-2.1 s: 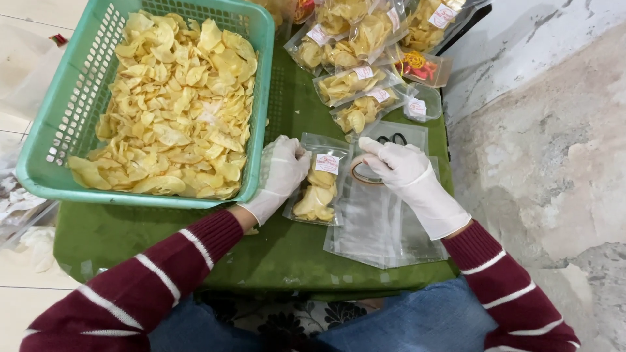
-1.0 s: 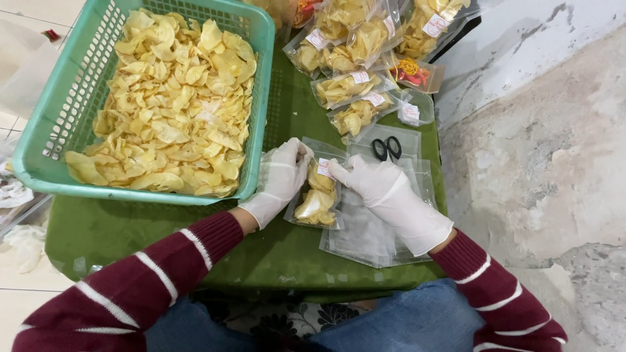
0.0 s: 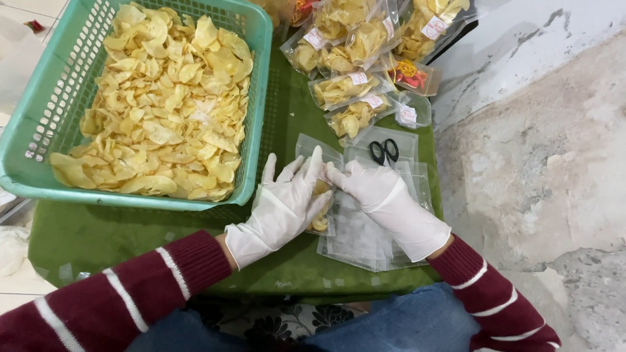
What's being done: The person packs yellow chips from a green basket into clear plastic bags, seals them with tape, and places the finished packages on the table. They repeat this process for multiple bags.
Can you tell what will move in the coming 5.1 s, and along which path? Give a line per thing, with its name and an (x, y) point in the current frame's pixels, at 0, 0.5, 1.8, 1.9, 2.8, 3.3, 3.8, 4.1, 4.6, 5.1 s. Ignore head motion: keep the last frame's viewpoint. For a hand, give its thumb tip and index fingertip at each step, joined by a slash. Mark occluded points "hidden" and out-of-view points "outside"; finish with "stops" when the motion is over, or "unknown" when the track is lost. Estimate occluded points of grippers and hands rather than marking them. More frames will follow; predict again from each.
small labeled bag of chips: (320, 191) (316, 194) (311, 189) (310, 187) (311, 189) (311, 187) (310, 189) (311, 189) (312, 195) (306, 187)
black-handled scissors: (384, 156) (384, 156) (391, 159) (402, 150) (353, 155) (357, 153) (370, 210) (353, 212) (389, 203) (402, 180)
left hand: (329, 197)/(319, 149) (336, 213)/(323, 160) (329, 212)/(321, 163) (330, 212)/(321, 163) (330, 212)/(321, 163) (329, 211)/(320, 162) (329, 213)/(319, 162) (330, 212)/(323, 163) (331, 217)/(325, 166) (329, 212)/(313, 152)
right hand: (348, 182)/(328, 166) (355, 180)/(346, 154) (386, 150)/(383, 136) (394, 140)/(395, 124) (351, 163)/(365, 137) (356, 147)/(368, 139) (351, 209)/(340, 168) (338, 220)/(328, 187) (365, 190)/(363, 165) (400, 162)/(405, 148)

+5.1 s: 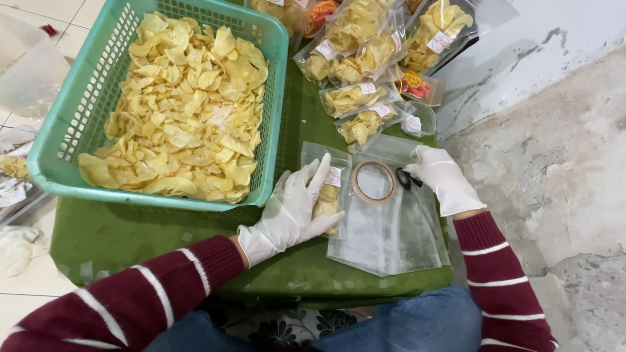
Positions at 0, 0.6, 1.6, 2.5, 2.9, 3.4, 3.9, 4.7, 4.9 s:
small labeled bag of chips: (327, 191) (326, 190) (325, 183) (315, 169) (329, 138) (312, 71) stops
roll of clear tape: (374, 182) (374, 182) (374, 182) (374, 182) (374, 182) (374, 182) (374, 182) (389, 170) (387, 171)
empty clear plastic bag: (363, 227) (363, 227) (363, 227) (363, 227) (363, 227) (363, 227) (363, 227) (366, 219) (358, 214)
left hand: (341, 215)/(327, 158) (342, 219)/(319, 153) (321, 162)/(314, 162) (299, 155)/(297, 176) (290, 141)/(300, 153) (297, 151)/(301, 162) (302, 153)/(299, 154) (343, 234)/(345, 234) (341, 222)/(335, 226)
right hand: (406, 169)/(410, 156) (349, 172)/(356, 150) (348, 173)/(351, 139) (328, 214)/(320, 180) (341, 183)/(342, 154) (312, 99)/(319, 95) (375, 162)/(376, 151) (379, 187)/(389, 186) (375, 189)/(381, 186)

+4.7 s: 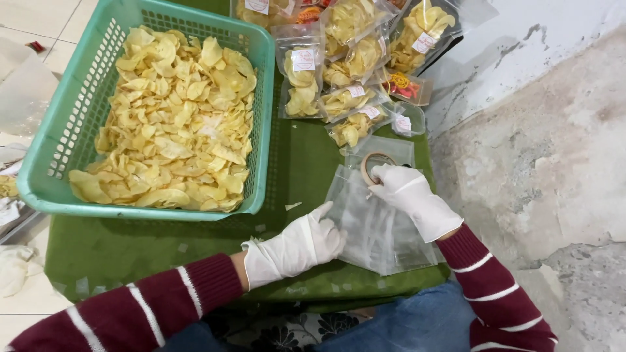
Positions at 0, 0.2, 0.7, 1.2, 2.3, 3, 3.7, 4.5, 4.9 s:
empty clear plastic bag: (358, 219) (349, 215) (330, 188) (326, 215) (311, 242) (307, 243) (307, 245) (331, 225) (267, 217)
left hand: (337, 235)/(339, 235) (334, 223)/(329, 228) (335, 226)/(353, 206) (338, 194)/(318, 141) (334, 213)/(340, 187) (332, 228)/(341, 190) (334, 229)/(346, 194) (347, 218)/(358, 192) (355, 210)/(364, 212)
right hand: (371, 187)/(381, 185) (367, 189)/(373, 186) (373, 156)/(356, 167) (364, 184)/(368, 155) (342, 201)/(343, 201) (347, 221)/(355, 226) (351, 233)/(353, 233) (352, 220)/(352, 222) (359, 215)/(364, 222)

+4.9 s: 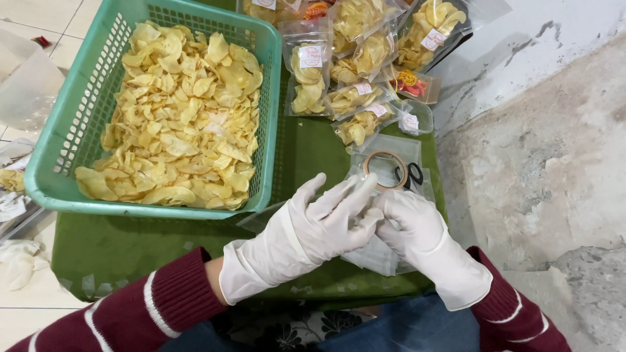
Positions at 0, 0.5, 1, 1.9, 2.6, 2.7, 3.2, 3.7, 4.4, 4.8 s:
empty clear plastic bag: (274, 217) (283, 206) (280, 213) (339, 95) (369, 97) (369, 98) (388, 99) (381, 109) (370, 104) (365, 92)
left hand: (363, 212)/(373, 214) (358, 220)/(365, 219) (365, 231)/(375, 180) (378, 72)/(364, 28) (356, 84)/(354, 67) (361, 85)/(347, 54) (371, 90)/(368, 91) (379, 88)/(354, 90) (355, 65)/(349, 41) (360, 64)/(344, 75)
right hand: (367, 216)/(372, 223) (362, 221)/(371, 225) (358, 216)/(365, 217) (395, 78)/(382, 73) (370, 74)/(369, 68) (369, 71)/(369, 68) (394, 65)/(393, 69) (376, 117)/(458, 18) (363, 125)/(449, 17) (356, 157)/(369, 45)

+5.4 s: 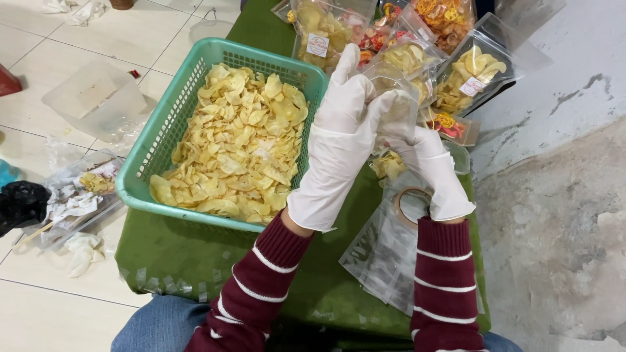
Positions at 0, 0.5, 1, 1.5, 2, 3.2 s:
empty clear plastic bag: (389, 112) (373, 106) (385, 114) (374, 105) (361, 81) (361, 90)
left hand: (383, 97)/(369, 110) (363, 84)/(346, 102) (382, 98)/(363, 114) (364, 78)/(350, 98) (305, 54)/(302, 82) (310, 56)/(308, 70)
right hand: (390, 137)/(378, 128) (380, 137)/(368, 132) (384, 145)/(376, 124) (374, 171)/(392, 90) (381, 132)/(390, 117) (401, 139)/(404, 120)

